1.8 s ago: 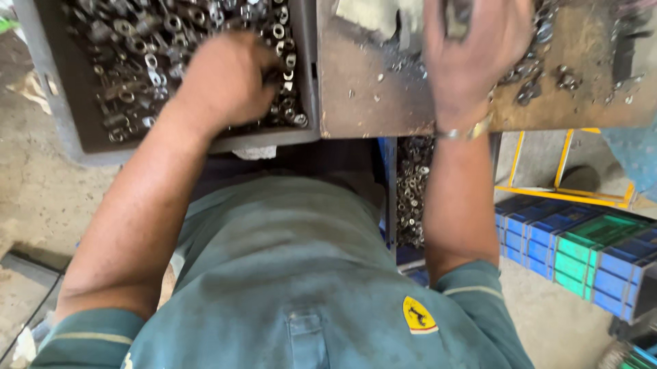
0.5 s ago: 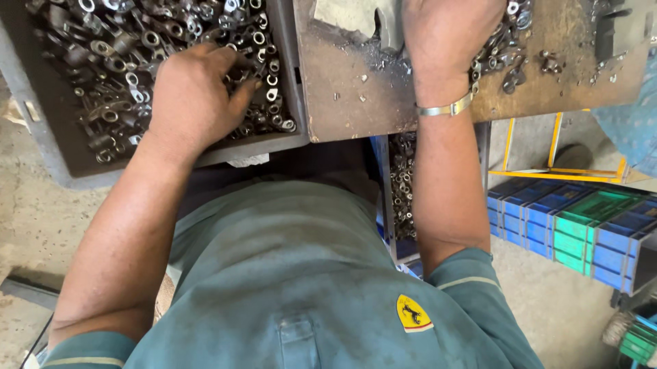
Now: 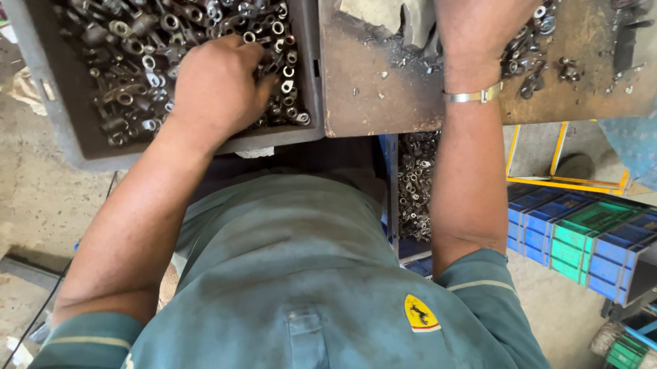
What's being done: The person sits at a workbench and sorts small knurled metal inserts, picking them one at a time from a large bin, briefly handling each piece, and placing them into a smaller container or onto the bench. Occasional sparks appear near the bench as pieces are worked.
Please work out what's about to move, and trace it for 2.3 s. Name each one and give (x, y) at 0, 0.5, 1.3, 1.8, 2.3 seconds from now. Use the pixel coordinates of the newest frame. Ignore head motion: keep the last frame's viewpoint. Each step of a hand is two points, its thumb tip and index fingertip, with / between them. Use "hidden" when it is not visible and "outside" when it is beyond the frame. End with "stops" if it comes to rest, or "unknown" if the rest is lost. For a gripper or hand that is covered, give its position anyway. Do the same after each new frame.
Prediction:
handful of dark metal inserts: (266, 65) (265, 48) (265, 12) (271, 33) (291, 58)
bunch of shiny metal inserts: hidden (504, 24) (450, 10) (452, 0) outside
left hand: (274, 81)/(261, 61) (215, 4)/outside (286, 19)/outside (284, 43)/(276, 25) (292, 70)/(281, 54)

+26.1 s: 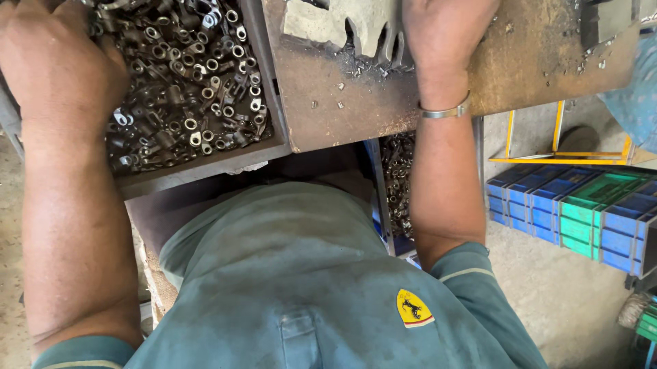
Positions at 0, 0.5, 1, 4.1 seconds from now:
bunch of shiny metal inserts: hidden hidden outside (412, 7)
left hand: (84, 60)/(75, 36) (76, 62)/(74, 32) (105, 15)/(101, 12) (217, 93)/(198, 80)

